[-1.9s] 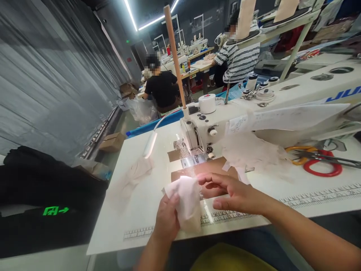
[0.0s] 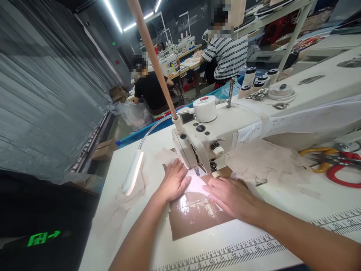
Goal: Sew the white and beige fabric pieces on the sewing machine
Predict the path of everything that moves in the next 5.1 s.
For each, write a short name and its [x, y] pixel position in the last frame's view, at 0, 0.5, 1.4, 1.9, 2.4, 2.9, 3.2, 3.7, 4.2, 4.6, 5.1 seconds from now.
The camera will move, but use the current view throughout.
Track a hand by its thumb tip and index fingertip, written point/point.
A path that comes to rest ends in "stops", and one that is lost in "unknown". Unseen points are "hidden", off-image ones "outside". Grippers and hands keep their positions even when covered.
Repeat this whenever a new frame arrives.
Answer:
sheer pale beige fabric piece: [189, 179] [190, 178] [188, 176] [189, 176] [186, 175] [184, 174] [184, 174] stops
left hand: [191, 178]/[193, 172] [192, 173]/[191, 172] [207, 200]/[213, 190] [204, 193]/[209, 189] [211, 202]/[213, 191] [207, 195]/[210, 190] [207, 193]/[209, 190] [207, 192]/[208, 191] [204, 190]/[203, 196] [208, 196]/[206, 194] [207, 193]/[206, 197]
right hand: [211, 191]/[208, 194] [212, 190]/[204, 190] [218, 189]/[213, 193] [221, 190]/[213, 194] [221, 189]/[214, 192] [220, 191]/[218, 198] [219, 195]/[218, 201] [225, 195]/[213, 199] [224, 194]/[212, 198] [220, 192]/[210, 196] [220, 192]/[210, 194]

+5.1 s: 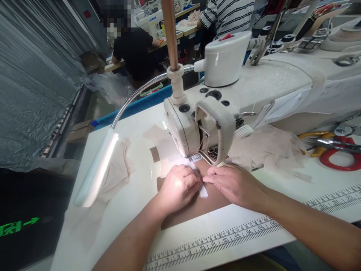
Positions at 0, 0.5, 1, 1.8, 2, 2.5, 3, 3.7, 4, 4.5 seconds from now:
left hand: [202, 181]/[199, 184] [201, 179]/[199, 182] [202, 180]/[200, 182] [199, 181]/[200, 180] [201, 183]/[204, 180] [202, 181]/[201, 185] [199, 180]/[199, 184] [208, 190]/[206, 190] stops
right hand: [215, 179]/[203, 181] [216, 181]/[206, 187] [217, 181]/[207, 188] [217, 179]/[206, 184] [218, 179]/[206, 182] [220, 180]/[209, 182] [226, 205]/[204, 199] [227, 206]/[208, 200] stops

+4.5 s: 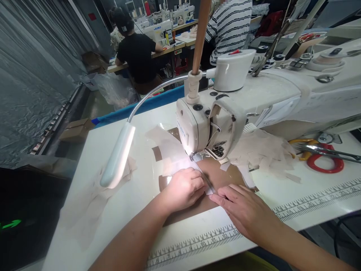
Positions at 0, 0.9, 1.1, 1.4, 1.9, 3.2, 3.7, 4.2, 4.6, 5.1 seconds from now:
left hand: [208, 186]/[206, 189] [211, 190]/[209, 191] [209, 191]/[211, 190] [207, 192]/[210, 191] [208, 195]/[214, 191] [206, 196]/[210, 193] [207, 196]/[212, 193] [206, 196]/[211, 191] [207, 196]/[210, 191] [204, 194]/[208, 191]

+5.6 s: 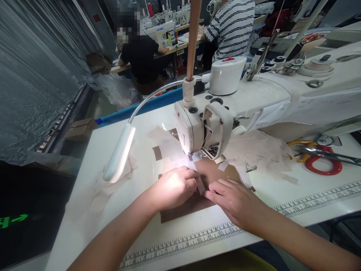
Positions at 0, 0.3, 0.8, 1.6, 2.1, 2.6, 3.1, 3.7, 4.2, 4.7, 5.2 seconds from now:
left hand: [199, 186]/[202, 187] [200, 195]/[203, 191] [199, 195]/[203, 189] [199, 195]/[203, 188] [199, 195]/[204, 188] [200, 195]/[204, 188] [198, 196]/[202, 189] [198, 195]/[203, 188] [193, 182]/[199, 175] [189, 173]/[193, 172] [192, 175]/[198, 169]
right hand: [224, 199]/[206, 198] [221, 195]/[204, 195] [217, 190]/[204, 190] [219, 188]/[208, 192] [218, 189]/[208, 195] [219, 188]/[212, 197] [219, 189]/[209, 195] [218, 193]/[204, 193] [216, 196]/[202, 197] [217, 197]/[203, 198] [218, 195]/[205, 197]

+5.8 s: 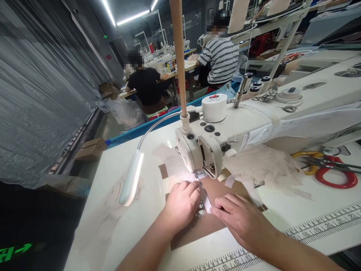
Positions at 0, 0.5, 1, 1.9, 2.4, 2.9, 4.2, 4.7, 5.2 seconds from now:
sheer pale beige fabric piece: [181, 173] [181, 173] [179, 169] [179, 168] [178, 168] [178, 166] [175, 164] [174, 163] [174, 161]
left hand: [198, 196]/[203, 191] [199, 193]/[202, 189] [198, 194]/[200, 184] [196, 193]/[202, 188] [196, 194]/[202, 187] [196, 191]/[202, 183] [196, 187]/[200, 186] [194, 182]/[194, 187] [193, 181]/[196, 181]
right hand: [229, 216]/[214, 216] [229, 216]/[213, 214] [226, 212]/[210, 209] [228, 213]/[210, 208] [222, 205]/[210, 204] [221, 201]/[210, 201] [207, 182]/[203, 187] [210, 182]/[200, 185] [213, 181]/[200, 182]

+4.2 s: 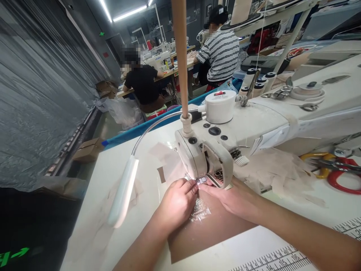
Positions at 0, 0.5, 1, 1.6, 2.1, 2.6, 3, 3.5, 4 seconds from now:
sheer pale beige fabric piece: [175, 167] [174, 166] [173, 164] [159, 190] [177, 242] [189, 248] [193, 246] [179, 232] [177, 235]
left hand: [198, 192]/[201, 191] [196, 187]/[195, 192] [194, 187]/[198, 186] [168, 216]/[175, 215] outside/[190, 269] [190, 242]/[194, 246] [195, 242]/[196, 240] [165, 232]/[169, 249] [164, 239]/[168, 253]
right hand: [210, 187]/[205, 192] [213, 187]/[202, 190] [216, 186]/[202, 187] [213, 188]/[202, 187] [208, 216]/[203, 212] [211, 221]/[207, 221] [213, 228]/[213, 234] [217, 210]/[218, 220] [219, 212]/[222, 223]

